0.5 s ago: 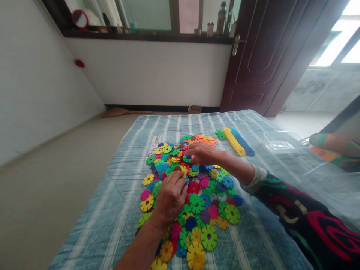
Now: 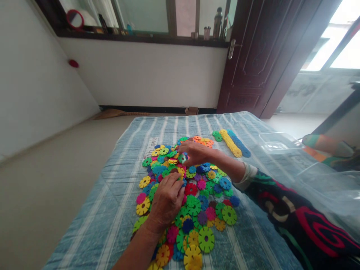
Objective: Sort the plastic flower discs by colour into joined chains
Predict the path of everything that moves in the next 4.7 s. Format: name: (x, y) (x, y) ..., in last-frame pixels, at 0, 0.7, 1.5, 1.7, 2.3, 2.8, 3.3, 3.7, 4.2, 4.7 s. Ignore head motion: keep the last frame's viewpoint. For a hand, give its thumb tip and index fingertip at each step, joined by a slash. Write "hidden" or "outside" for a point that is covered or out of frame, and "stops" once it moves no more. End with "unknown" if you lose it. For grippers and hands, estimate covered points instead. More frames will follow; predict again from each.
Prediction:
green flower disc: (183, 158) (219, 137) (219, 139) (219, 139) (219, 139) (219, 139) (219, 139) hidden hidden hidden
green flower disc: hidden hidden hidden hidden hidden (200, 197) (197, 192) (215, 147) (220, 138) (218, 138)
right hand: (183, 164)/(179, 158) (217, 141)/(221, 137) (214, 141)/(215, 139) (202, 158)/(200, 156) (196, 219)/(193, 201) (197, 207)/(199, 199) (191, 204)/(201, 197) (216, 147)/(217, 151) (223, 135)/(223, 137) (218, 140)/(218, 142)

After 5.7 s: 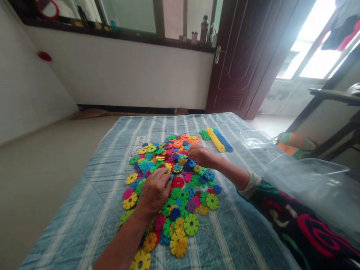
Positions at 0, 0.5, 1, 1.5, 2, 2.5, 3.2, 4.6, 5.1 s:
blue flower disc: (188, 154) (229, 145) (229, 147) (231, 148) stops
dark blue flower disc: hidden hidden hidden hidden hidden hidden hidden (213, 155) (231, 149)
right hand: (189, 156)/(192, 162) (228, 142)/(227, 146) (231, 145)/(228, 142) (232, 152)/(230, 146) (206, 167)/(203, 165) (206, 169)/(204, 171) (206, 169)/(205, 174) (215, 156)/(212, 158) (233, 147)/(230, 148)

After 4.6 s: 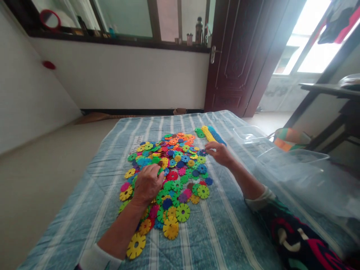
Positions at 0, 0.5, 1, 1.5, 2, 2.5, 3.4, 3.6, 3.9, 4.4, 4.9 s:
pile of multicoloured flower discs: (166, 181) (166, 181) (166, 181) (166, 181) (166, 181) (166, 181) (172, 183) (172, 183) (172, 183) (172, 175) (169, 173)
dark blue flower disc: (205, 151) (224, 146) (224, 146) (224, 146) (224, 145) (225, 148) hidden hidden hidden hidden hidden
left hand: (162, 172)/(162, 171) (162, 171)/(161, 171) (163, 172)/(162, 171) (163, 171)/(162, 170) (162, 171)/(162, 171) (163, 174)/(164, 175) (160, 250)/(160, 207) (162, 269)/(162, 215) (171, 233)/(171, 198) (174, 180)/(171, 166) (198, 213)/(199, 196)
right hand: (207, 151)/(204, 153) (226, 143)/(224, 144) (225, 148)/(225, 143) (223, 148)/(223, 143) (222, 148)/(223, 143) (224, 146)/(225, 142) (222, 148)/(220, 146) (221, 149)/(219, 147) (221, 150)/(219, 148) (220, 150)/(218, 150) (220, 151)/(218, 152)

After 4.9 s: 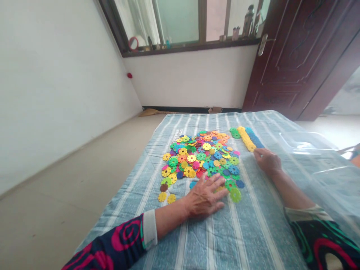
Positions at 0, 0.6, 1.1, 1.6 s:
left hand: (224, 205)/(226, 191) (250, 202)/(248, 189) (216, 177)/(220, 172) (217, 182)/(221, 177)

